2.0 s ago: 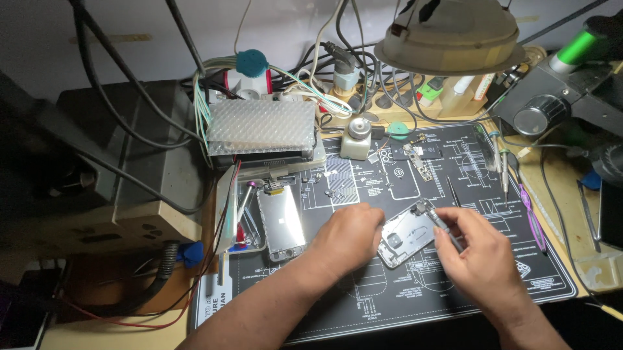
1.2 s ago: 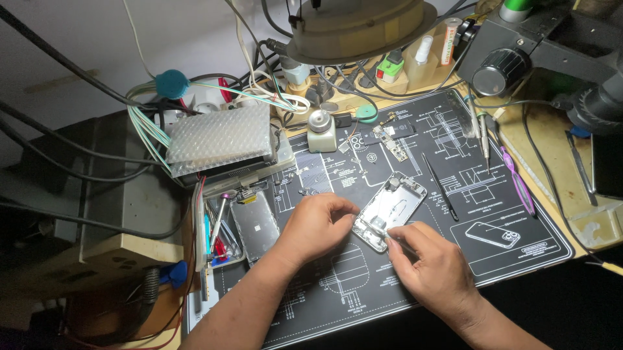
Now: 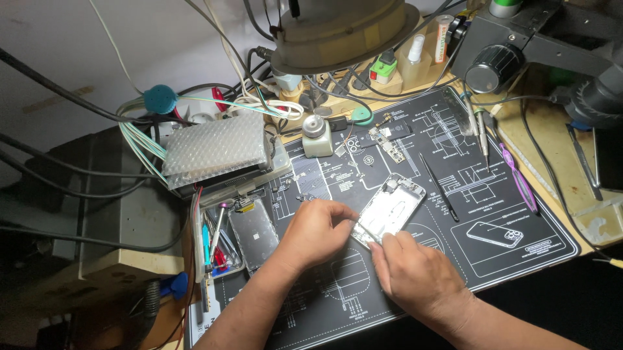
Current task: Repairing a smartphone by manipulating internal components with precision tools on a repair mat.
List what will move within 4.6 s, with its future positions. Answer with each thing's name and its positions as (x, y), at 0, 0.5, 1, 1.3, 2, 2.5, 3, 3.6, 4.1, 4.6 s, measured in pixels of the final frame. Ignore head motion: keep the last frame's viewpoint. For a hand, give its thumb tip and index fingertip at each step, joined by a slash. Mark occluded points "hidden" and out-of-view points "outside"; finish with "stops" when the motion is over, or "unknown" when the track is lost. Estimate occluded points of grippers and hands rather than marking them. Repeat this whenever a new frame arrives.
grey precision screwdriver: (373, 236) (371, 230) (370, 232) (372, 233) (371, 231) (372, 232) (374, 233) (383, 229) hidden hidden
right hand: (373, 248)/(392, 259) (377, 239)/(400, 254) (377, 237)/(397, 251) (374, 244)/(397, 253) (380, 240)/(397, 251) (383, 243)/(397, 252) (388, 243)/(398, 248) (393, 241)/(402, 242) (403, 170)/(388, 153) (387, 170)/(373, 160)

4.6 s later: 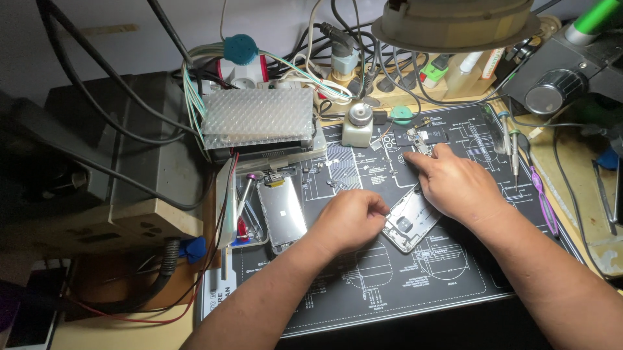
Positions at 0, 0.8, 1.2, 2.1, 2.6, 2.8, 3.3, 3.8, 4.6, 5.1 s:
grey precision screwdriver: hidden (418, 209) (413, 212) (410, 213) stops
left hand: (376, 218)/(385, 214) (377, 219)/(382, 214) (377, 220)/(378, 218) (380, 220)/(378, 217) (380, 221)/(386, 219) (377, 227)/(378, 227) (378, 226)/(374, 227) (380, 227)/(375, 228) stops
right hand: (427, 170)/(411, 158) (414, 214)/(408, 203) (411, 217)/(401, 207) (412, 218)/(403, 210) (411, 220)/(403, 215) (412, 221)/(404, 215) (413, 221)/(402, 214) (414, 224)/(409, 219) stops

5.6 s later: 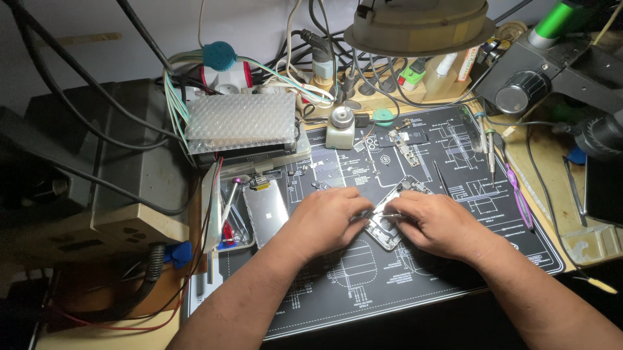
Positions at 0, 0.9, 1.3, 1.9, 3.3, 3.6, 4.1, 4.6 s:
open silver phone housing: (396, 214) (393, 244) (389, 242) (385, 250) (401, 253) stops
grey precision screwdriver: (391, 216) (429, 204) (414, 228) (421, 220) (413, 185) (413, 186) (412, 188) (409, 198)
left hand: (365, 222)/(364, 213) (357, 255)/(374, 217) (350, 250)/(361, 199) (349, 216)/(355, 195) (371, 236)/(369, 214) stops
right hand: (398, 221)/(392, 216) (419, 209)/(412, 200) (409, 235)/(403, 229) (426, 235)/(421, 212) (407, 203)/(428, 163) (405, 204)/(428, 163) (404, 206)/(425, 165) (404, 208)/(420, 188)

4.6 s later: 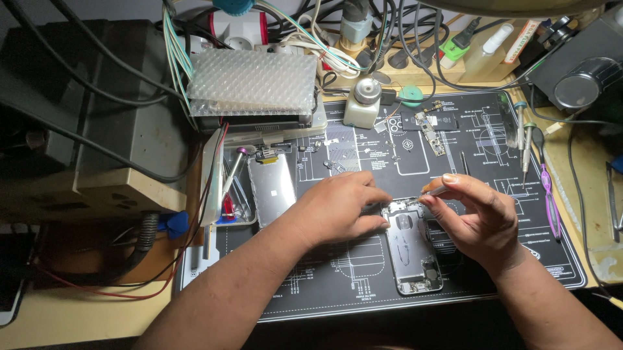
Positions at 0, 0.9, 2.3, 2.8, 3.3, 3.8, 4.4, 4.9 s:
grey precision screwdriver: (434, 192) (433, 188) (444, 183) (478, 120) (446, 103) (442, 107) (488, 199) (505, 207)
left hand: (388, 226)/(389, 204) (386, 224)/(389, 202) (386, 222)/(389, 201) (385, 223)/(388, 202) (383, 221)/(385, 202) (383, 221)/(383, 200) (420, 242)/(368, 203) (383, 230)/(374, 227)
right hand: (426, 203)/(451, 183) (439, 199)/(450, 170) (430, 203)/(467, 164) (451, 139)/(443, 138) (420, 142)/(425, 106) (422, 142)/(424, 105) (480, 209)/(496, 192) (491, 218)/(529, 193)

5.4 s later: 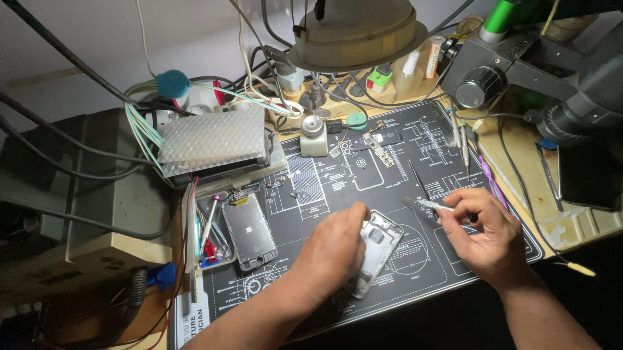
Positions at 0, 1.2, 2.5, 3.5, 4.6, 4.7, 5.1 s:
open silver phone housing: (372, 254) (360, 236) stops
grey precision screwdriver: (437, 206) (381, 231) (374, 224) (372, 222) stops
left hand: (352, 239)/(363, 222) (365, 256)/(341, 235) (368, 257)/(342, 234) (368, 255)/(342, 233) (374, 245)/(346, 231) (370, 250)/(348, 230) (376, 247)/(348, 230)
right hand: (444, 212)/(457, 217) (390, 241)/(386, 230) (381, 232)/(392, 239) (381, 231)/(391, 239) (378, 225)/(397, 232) stops

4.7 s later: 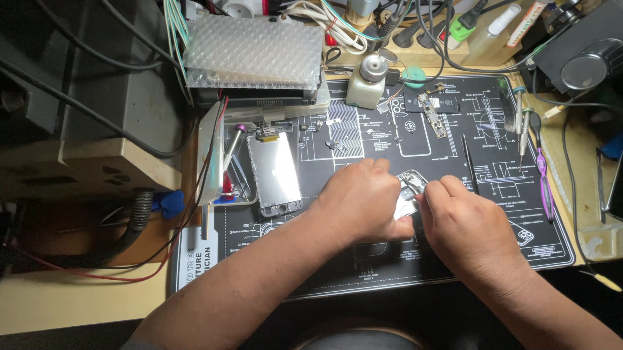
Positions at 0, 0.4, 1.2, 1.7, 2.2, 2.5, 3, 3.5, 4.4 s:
grey precision screwdriver: (414, 190) (415, 190) (417, 193) (418, 193) (422, 196) (424, 196) (431, 196) (434, 149) hidden
right hand: (423, 200)/(440, 208) (421, 201)/(441, 211) (424, 206)/(445, 210) (429, 204)/(446, 221) (420, 208)/(452, 213) (419, 208)/(452, 213) (432, 212)/(456, 216) (450, 170)/(450, 162) (441, 163)/(423, 133)

